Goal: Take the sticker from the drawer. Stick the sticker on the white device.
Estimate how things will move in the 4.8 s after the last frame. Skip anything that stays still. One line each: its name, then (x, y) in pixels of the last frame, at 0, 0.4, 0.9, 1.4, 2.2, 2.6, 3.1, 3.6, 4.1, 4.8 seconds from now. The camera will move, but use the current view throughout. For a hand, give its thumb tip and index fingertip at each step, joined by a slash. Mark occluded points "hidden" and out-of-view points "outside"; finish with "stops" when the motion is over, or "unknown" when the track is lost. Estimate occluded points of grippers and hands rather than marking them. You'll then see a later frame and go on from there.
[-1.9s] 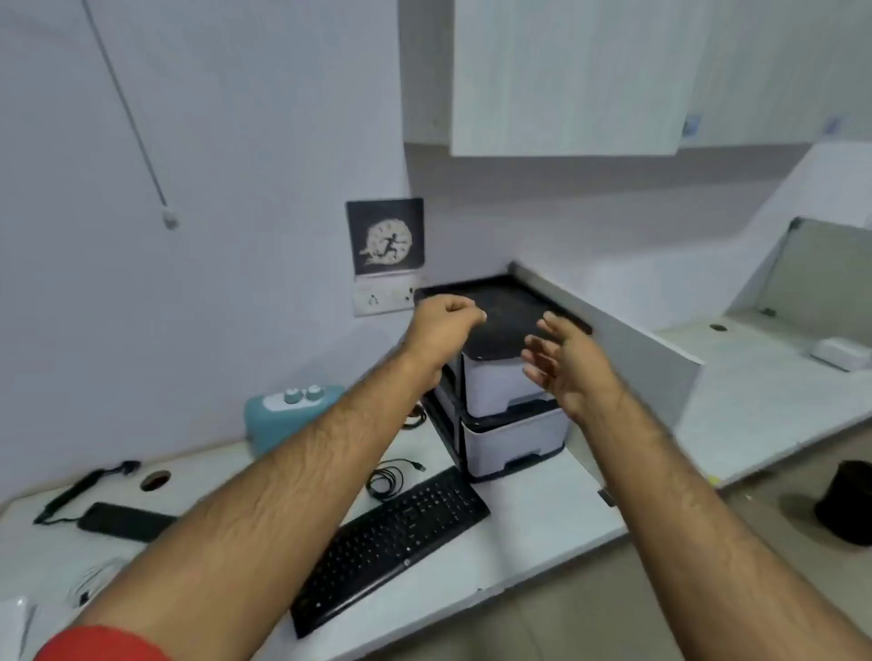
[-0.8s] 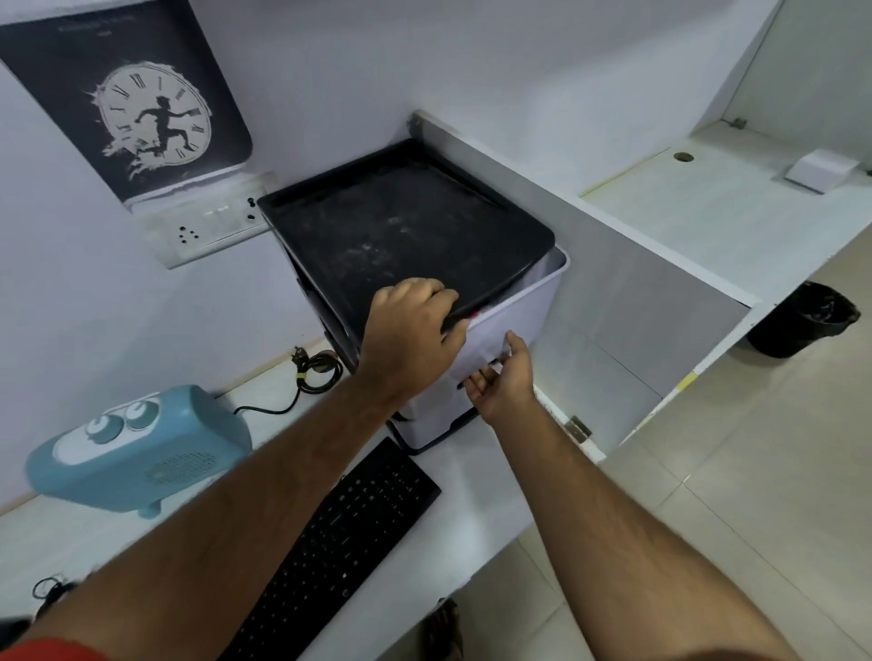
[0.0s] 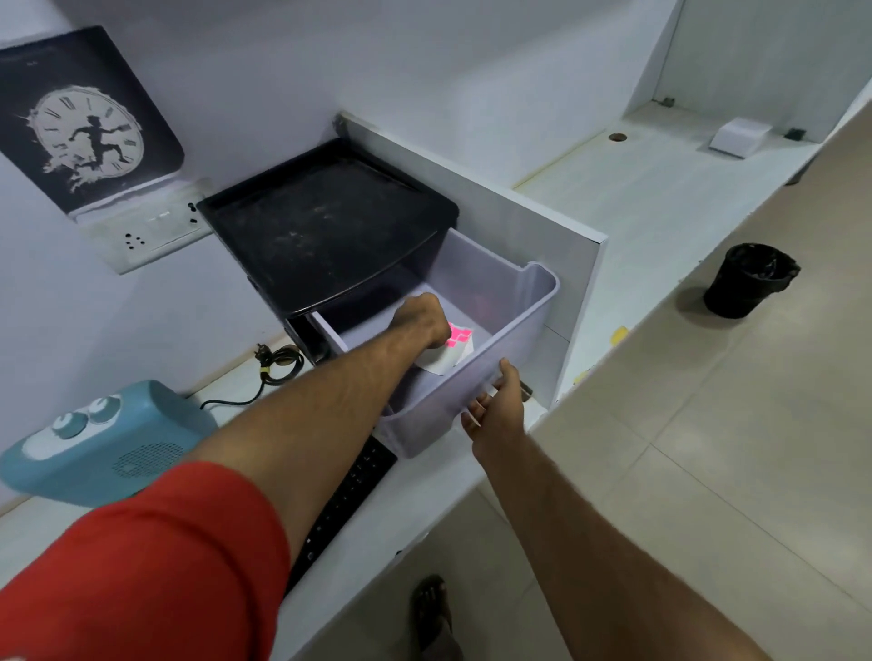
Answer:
translucent lavender plastic drawer: (456, 348) (450, 338) (447, 340) (396, 311) (377, 307) (377, 307) (377, 307) hidden hidden hidden
white sheet of pink stickers: (447, 349) (450, 345) (451, 314) (342, 254) (284, 325) (113, 639) outside outside outside outside
left hand: (450, 335)/(430, 321) (438, 342)/(425, 333) (432, 300)/(434, 293) (319, 245)/(321, 243) (256, 325)/(258, 334) outside outside outside outside outside
right hand: (499, 362)/(478, 376) (496, 361)/(474, 371) (484, 348)/(468, 365) (409, 314)/(426, 317) (341, 347)/(334, 351) (108, 623)/(98, 632) outside outside outside outside

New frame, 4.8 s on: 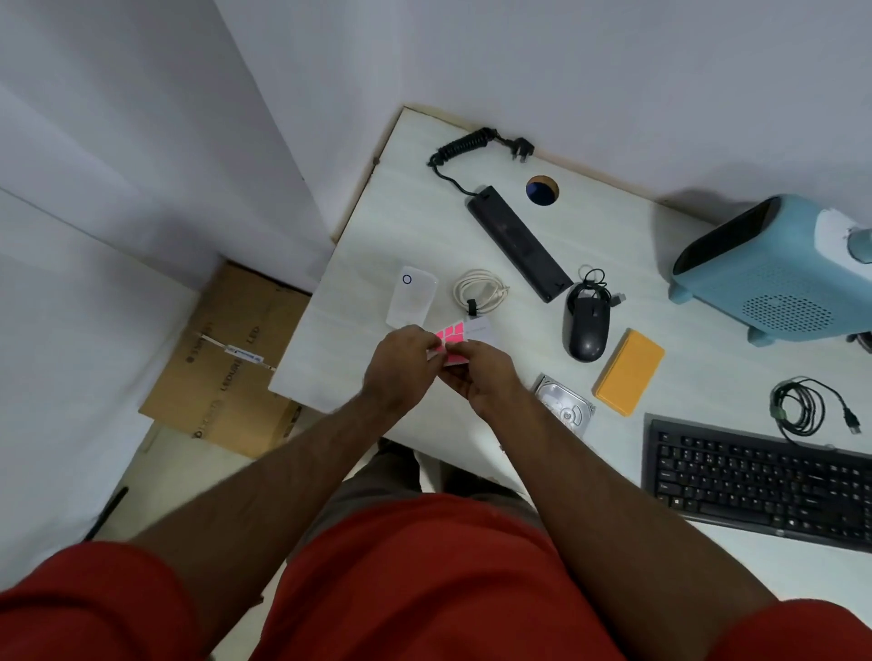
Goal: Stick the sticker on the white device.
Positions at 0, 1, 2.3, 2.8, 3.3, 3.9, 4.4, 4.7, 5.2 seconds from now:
white sheet of pink stickers: (451, 342) (452, 343) (452, 328) (437, 332) (432, 330) (436, 340) (442, 351) (444, 359) (474, 384)
small pink sticker: hidden (444, 337) (418, 299) (415, 299) (423, 295) stops
left hand: (447, 349)/(439, 343) (429, 335)/(426, 339) (424, 302)/(413, 300) (422, 299)/(404, 288) (418, 295)/(414, 289) (418, 293)/(414, 287) (429, 299)/(412, 288) (418, 310)/(391, 293) (463, 382)/(458, 371)
right hand: (448, 350)/(444, 348) (466, 341)/(466, 342) (457, 323)/(456, 322) (447, 317)/(448, 316) (443, 316)/(444, 316) (452, 325)/(451, 326) (458, 334)/(457, 335) (460, 343)/(459, 347) (486, 389)/(482, 389)

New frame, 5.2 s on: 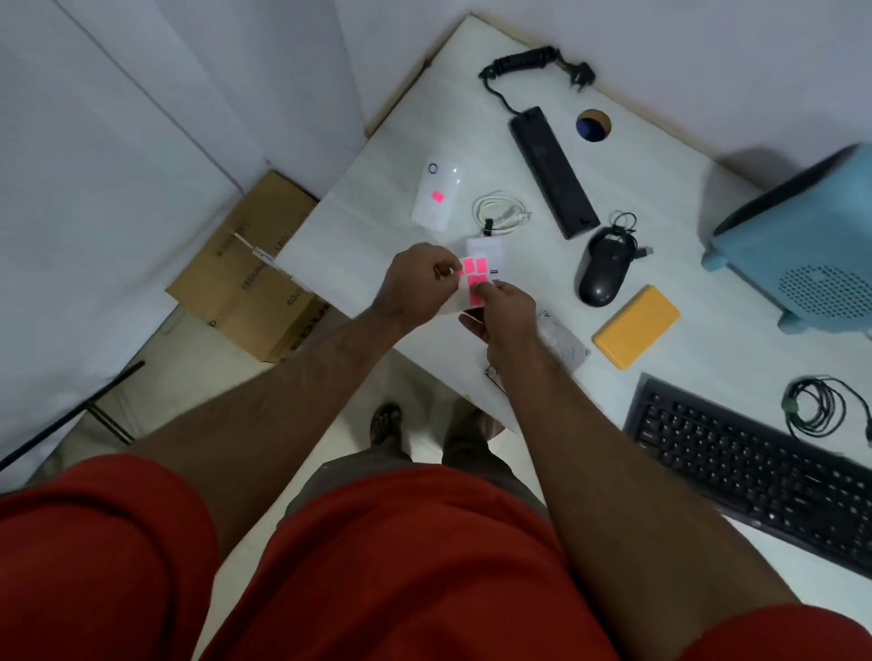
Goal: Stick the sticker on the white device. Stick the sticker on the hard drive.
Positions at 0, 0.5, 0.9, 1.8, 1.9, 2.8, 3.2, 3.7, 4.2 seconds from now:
white sheet of pink stickers: (466, 284) (490, 366) (550, 401) (572, 436) (571, 430) (573, 429) (570, 429) (566, 432) (562, 421)
left hand: (455, 277)/(453, 268) (476, 360)/(480, 345) (541, 388)/(541, 386) (549, 397)/(549, 405) (539, 384)/(537, 390) (529, 385)/(522, 374) (523, 391)/(520, 366) (521, 396)/(523, 366) (516, 387)/(517, 363)
right hand: (477, 291)/(473, 291) (488, 363)/(485, 359) (547, 394)/(544, 396) (591, 413)/(586, 434) (591, 411)/(584, 431) (585, 405)/(593, 429) (582, 407)/(590, 431) (585, 411)/(582, 430) (582, 410)/(574, 425)

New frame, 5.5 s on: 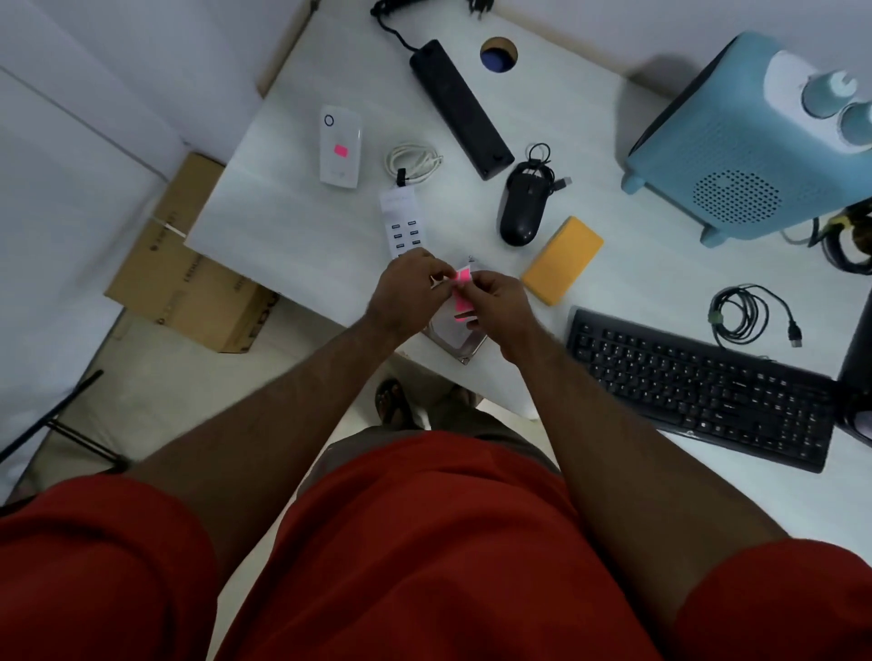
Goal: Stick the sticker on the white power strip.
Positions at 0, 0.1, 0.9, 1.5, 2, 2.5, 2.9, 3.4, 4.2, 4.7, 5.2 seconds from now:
white sheet of pink stickers: (459, 294) (464, 290) (475, 277) (470, 273) (461, 288) (471, 300) (461, 299) (449, 263) stops
white USB power strip: (403, 223) (403, 223) (403, 223) (403, 223) (403, 223) (403, 223) (403, 223) (401, 222) (403, 203) (405, 200) (410, 198)
small pink sticker: hidden hidden hidden hidden hidden hidden hidden hidden (376, 182) (385, 190) (396, 199)
left hand: (453, 278)/(453, 274) (456, 276)/(456, 274) (470, 267)/(465, 271) (460, 261)/(452, 272) (441, 260)/(439, 268) (436, 260)/(434, 270) (416, 243)/(413, 249) (351, 211)/(353, 222) (370, 178)/(362, 189) (388, 204)/(380, 215) (384, 214)/(394, 205)
right hand: (462, 276)/(452, 288) (467, 273)/(457, 289) (471, 270)/(461, 286) (469, 265)/(459, 277) (469, 274)/(469, 293) (483, 294)/(487, 274) (454, 257)/(462, 241) (382, 243)/(412, 215) (415, 200)/(393, 189) (417, 201)/(395, 199) (424, 197)/(400, 192)

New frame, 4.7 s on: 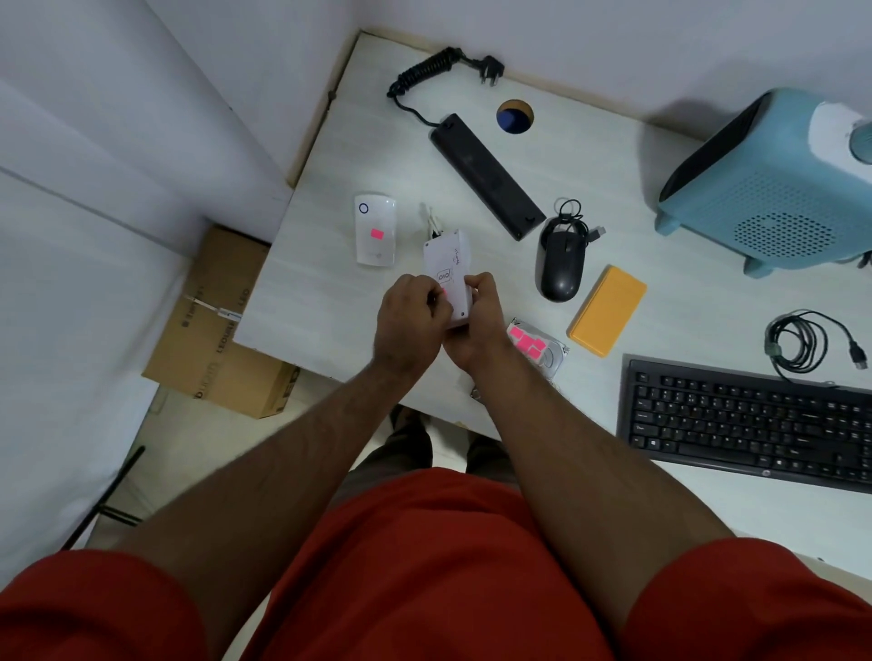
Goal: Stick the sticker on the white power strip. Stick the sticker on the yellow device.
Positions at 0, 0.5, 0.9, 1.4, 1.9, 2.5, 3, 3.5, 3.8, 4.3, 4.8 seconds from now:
white sheet of pink stickers: (522, 349) (522, 349) (522, 349) (522, 349) (522, 349) (522, 349) (530, 364) (558, 355) (564, 350) (556, 335) (541, 345)
white USB power strip: (448, 277) (453, 274) (452, 273) (455, 274) (433, 303) stops
left hand: (441, 293)/(433, 303) (440, 306)/(444, 290) (434, 300)/(438, 280) (418, 309)/(432, 293) (416, 304)/(420, 301) (484, 334)/(480, 319) (511, 348)/(507, 330) (533, 319)/(538, 323) (542, 313)/(540, 304) (557, 304)/(549, 299) (549, 305)/(541, 307)
right hand: (465, 282)/(438, 278) (471, 276)/(442, 270) (471, 276)/(442, 266) (467, 278)/(447, 270) (406, 318)/(444, 291) (508, 345)/(512, 332) (532, 368)/(548, 349) (552, 332)/(550, 333) (564, 320)/(558, 324) (554, 314)/(547, 315) (552, 316)/(545, 321)

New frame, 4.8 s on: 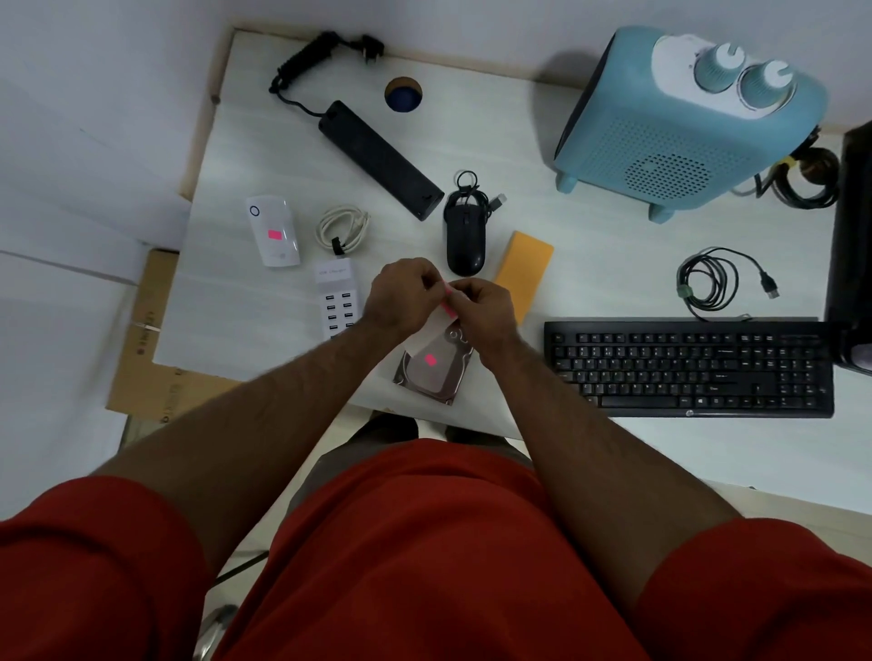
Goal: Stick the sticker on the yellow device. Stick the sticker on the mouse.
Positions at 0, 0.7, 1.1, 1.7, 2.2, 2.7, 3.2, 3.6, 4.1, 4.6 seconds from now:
white sheet of pink stickers: (435, 322) (457, 349) (457, 349) (457, 349) (457, 349) (457, 349) (457, 349) (457, 349) (461, 341) (461, 344)
yellow rectangular device: (522, 274) (522, 274) (520, 264) (534, 269) (536, 260) (538, 247) (540, 257) (523, 266) stops
left hand: (441, 281)/(437, 284) (463, 289)/(459, 296) (479, 274)/(473, 280) (511, 264)/(509, 270) (532, 272)/(529, 273) (519, 275)/(522, 252) (513, 287)/(528, 271) (466, 290)/(473, 281) (465, 319)/(454, 303) (462, 316)/(451, 297)
right hand: (449, 291)/(444, 297) (488, 305)/(500, 290) (487, 285)/(542, 260) (549, 275)/(527, 271) (551, 263)/(523, 270) (553, 248)/(514, 248) (557, 259)/(523, 258) (512, 273)/(532, 265) (501, 297)/(517, 281) (470, 312)/(474, 311)

